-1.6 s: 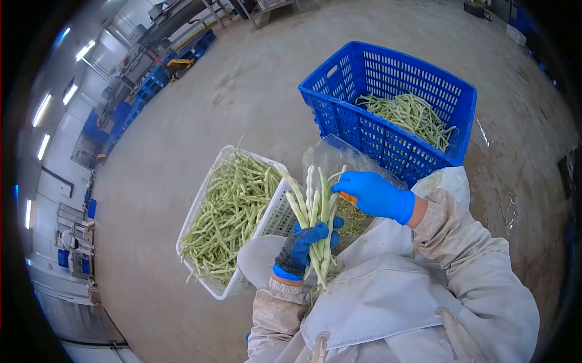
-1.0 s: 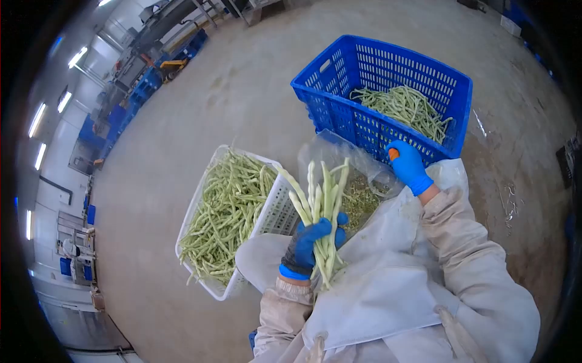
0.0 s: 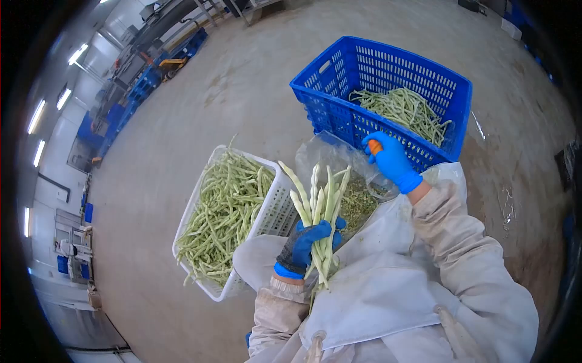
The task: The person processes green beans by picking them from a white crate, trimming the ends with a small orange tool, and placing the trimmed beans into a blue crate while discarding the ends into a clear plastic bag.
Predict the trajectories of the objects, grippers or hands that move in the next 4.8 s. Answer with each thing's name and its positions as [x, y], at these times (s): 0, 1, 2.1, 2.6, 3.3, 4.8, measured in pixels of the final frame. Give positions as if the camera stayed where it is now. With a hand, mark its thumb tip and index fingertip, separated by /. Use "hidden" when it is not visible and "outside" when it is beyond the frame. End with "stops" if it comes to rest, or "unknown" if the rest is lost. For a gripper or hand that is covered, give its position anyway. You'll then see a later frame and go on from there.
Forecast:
bunch of green beans: [319, 221] [322, 220] [327, 211] [329, 214] [336, 216] [333, 212]
small orange trimming tool: [375, 147] [379, 146] [356, 168] [350, 165] [353, 159] [339, 169]
left hand: [326, 227]/[332, 213] [333, 230]/[334, 215] [341, 218]/[338, 202] [343, 225]/[340, 206] [350, 228]/[350, 218] [345, 213]/[343, 195]
right hand: [367, 154]/[360, 142] [374, 145]/[367, 137] [359, 165]/[357, 163] [354, 164]/[339, 160] [349, 152]/[323, 148] [336, 171]/[329, 166]

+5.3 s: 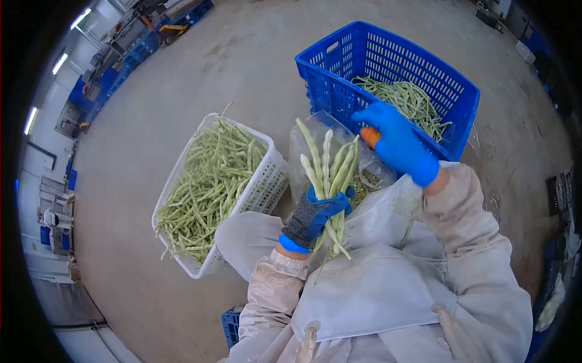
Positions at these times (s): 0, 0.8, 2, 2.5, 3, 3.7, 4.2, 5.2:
bunch of green beans: [329, 189] [327, 191] [325, 195] [328, 195] [329, 194] [325, 200] [324, 199] [325, 193]
small orange trimming tool: [369, 136] [358, 175] [343, 195] [351, 180] [353, 189] [344, 167] [336, 172] [349, 143]
left hand: [344, 198]/[344, 181] [343, 200]/[340, 182] [346, 204]/[334, 182] [345, 203]/[338, 182] [343, 202]/[333, 181] [333, 208]/[340, 182] [332, 209]/[340, 187] [338, 197]/[337, 179]
right hand: [366, 131]/[358, 121] [352, 173]/[349, 169] [341, 196]/[336, 191] [349, 180]/[343, 179] [355, 188]/[352, 187] [341, 160]/[324, 149] [328, 168]/[313, 161] [348, 143]/[347, 138]

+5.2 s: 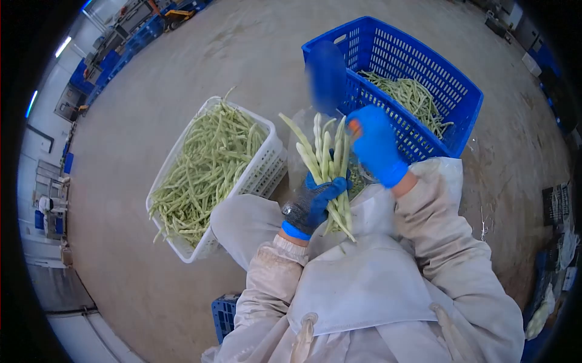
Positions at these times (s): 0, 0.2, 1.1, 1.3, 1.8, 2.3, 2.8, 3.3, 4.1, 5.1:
bunch of green beans: [327, 177] [311, 170] [297, 171] [297, 170] [299, 169] [317, 175] [319, 167] [295, 161] [275, 157] [248, 150]
small orange trimming tool: [355, 129] [370, 142] [366, 160] [366, 164] [345, 187] [321, 166] [406, 105] [357, 184] [358, 191] [370, 188]
left hand: [341, 181]/[340, 165] [321, 169]/[321, 157] [316, 169]/[300, 156] [309, 164]/[299, 152] [313, 166]/[311, 154] [340, 181]/[334, 165] [327, 165]/[332, 155] [305, 160]/[307, 146] [286, 155]/[286, 140] [283, 147]/[261, 126]
right hand: [353, 129]/[352, 124] [367, 137]/[362, 126] [349, 171]/[348, 164] [362, 160]/[357, 148] [341, 183]/[329, 170] [316, 162]/[313, 139] [400, 104]/[395, 92] [351, 179]/[346, 162] [355, 192]/[343, 185] [370, 183]/[369, 179]

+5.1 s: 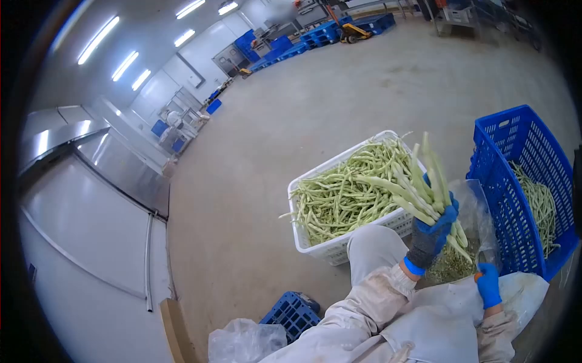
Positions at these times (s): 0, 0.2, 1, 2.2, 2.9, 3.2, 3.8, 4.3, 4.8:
bunch of green beans: [427, 201] [416, 194] [441, 209] [433, 203] [462, 226] [470, 237] [439, 215] [434, 201] [417, 202]
small orange trimming tool: [477, 276] [507, 245] [467, 258] [475, 263] [489, 241] [494, 230] [531, 234] [464, 262] [484, 255]
left hand: [452, 213]/[443, 189] [439, 200]/[432, 185] [462, 224]/[457, 204] [452, 209]/[449, 194] [470, 237]/[470, 222] [476, 241]/[481, 235] [449, 218]/[451, 213] [455, 209]/[446, 196] [432, 200]/[429, 191]
right hand: [480, 272]/[481, 268] [503, 238]/[500, 237] [467, 258]/[459, 252] [473, 263]/[468, 255] [489, 240]/[488, 233] [495, 227]/[494, 221] [530, 234]/[530, 221] [463, 261]/[462, 249] [485, 248]/[487, 237]

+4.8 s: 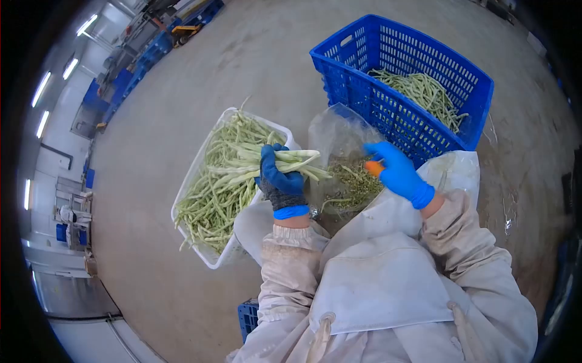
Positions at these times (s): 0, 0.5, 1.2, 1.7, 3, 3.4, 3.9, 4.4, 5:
bunch of green beans: [266, 163] [282, 157] [277, 151] [252, 151] [308, 158] [289, 159] [287, 158] [277, 156] [256, 154]
small orange trimming tool: [374, 169] [345, 175] [350, 167] [350, 169] [349, 172] [370, 173] [364, 190] [371, 193] [370, 164]
left hand: [280, 152]/[272, 145] [298, 144]/[299, 142] [261, 137]/[271, 132] [274, 139]/[273, 134] [298, 143]/[312, 126] [271, 150]/[285, 122] [271, 149]/[276, 133] [257, 146]/[263, 124] [235, 139]/[248, 121]
right hand: [369, 163]/[365, 151] [339, 173]/[332, 172] [345, 160]/[331, 143] [345, 167]/[347, 165] [348, 168]/[339, 168] [362, 167]/[350, 168] [355, 189]/[345, 188] [368, 191]/[367, 188] [365, 163]/[355, 156]

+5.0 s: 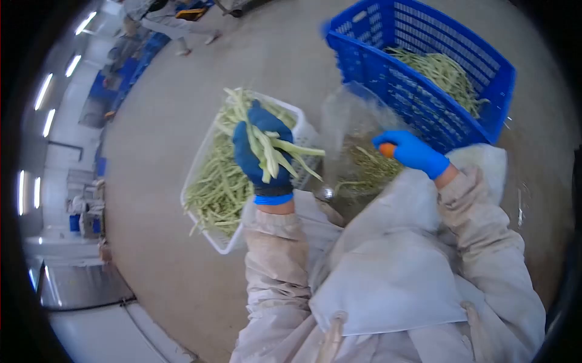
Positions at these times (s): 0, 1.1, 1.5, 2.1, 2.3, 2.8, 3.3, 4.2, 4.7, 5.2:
bunch of green beans: [261, 141] [310, 129] [332, 133] [330, 145] [327, 143] [346, 142] [325, 141] [330, 133] [332, 130] [373, 97]
small orange trimming tool: [387, 150] [353, 129] [368, 132] [371, 161] [369, 163] [382, 146] [394, 162] [365, 161] [367, 161] [403, 162]
left hand: [237, 126]/[250, 104] [313, 125]/[315, 107] [326, 128]/[330, 110] [328, 156]/[330, 124] [323, 161]/[328, 134] [348, 149]/[351, 122] [311, 130]/[313, 122] [310, 127]/[317, 112] [326, 118]/[325, 105] [387, 87]/[379, 76]
right hand: [382, 148]/[371, 140] [348, 130]/[331, 121] [364, 133]/[346, 123] [366, 159]/[355, 151] [364, 160]/[354, 158] [387, 142]/[384, 140] [389, 160]/[379, 140] [364, 153]/[357, 137] [361, 151]/[357, 141] [399, 160]/[395, 159]

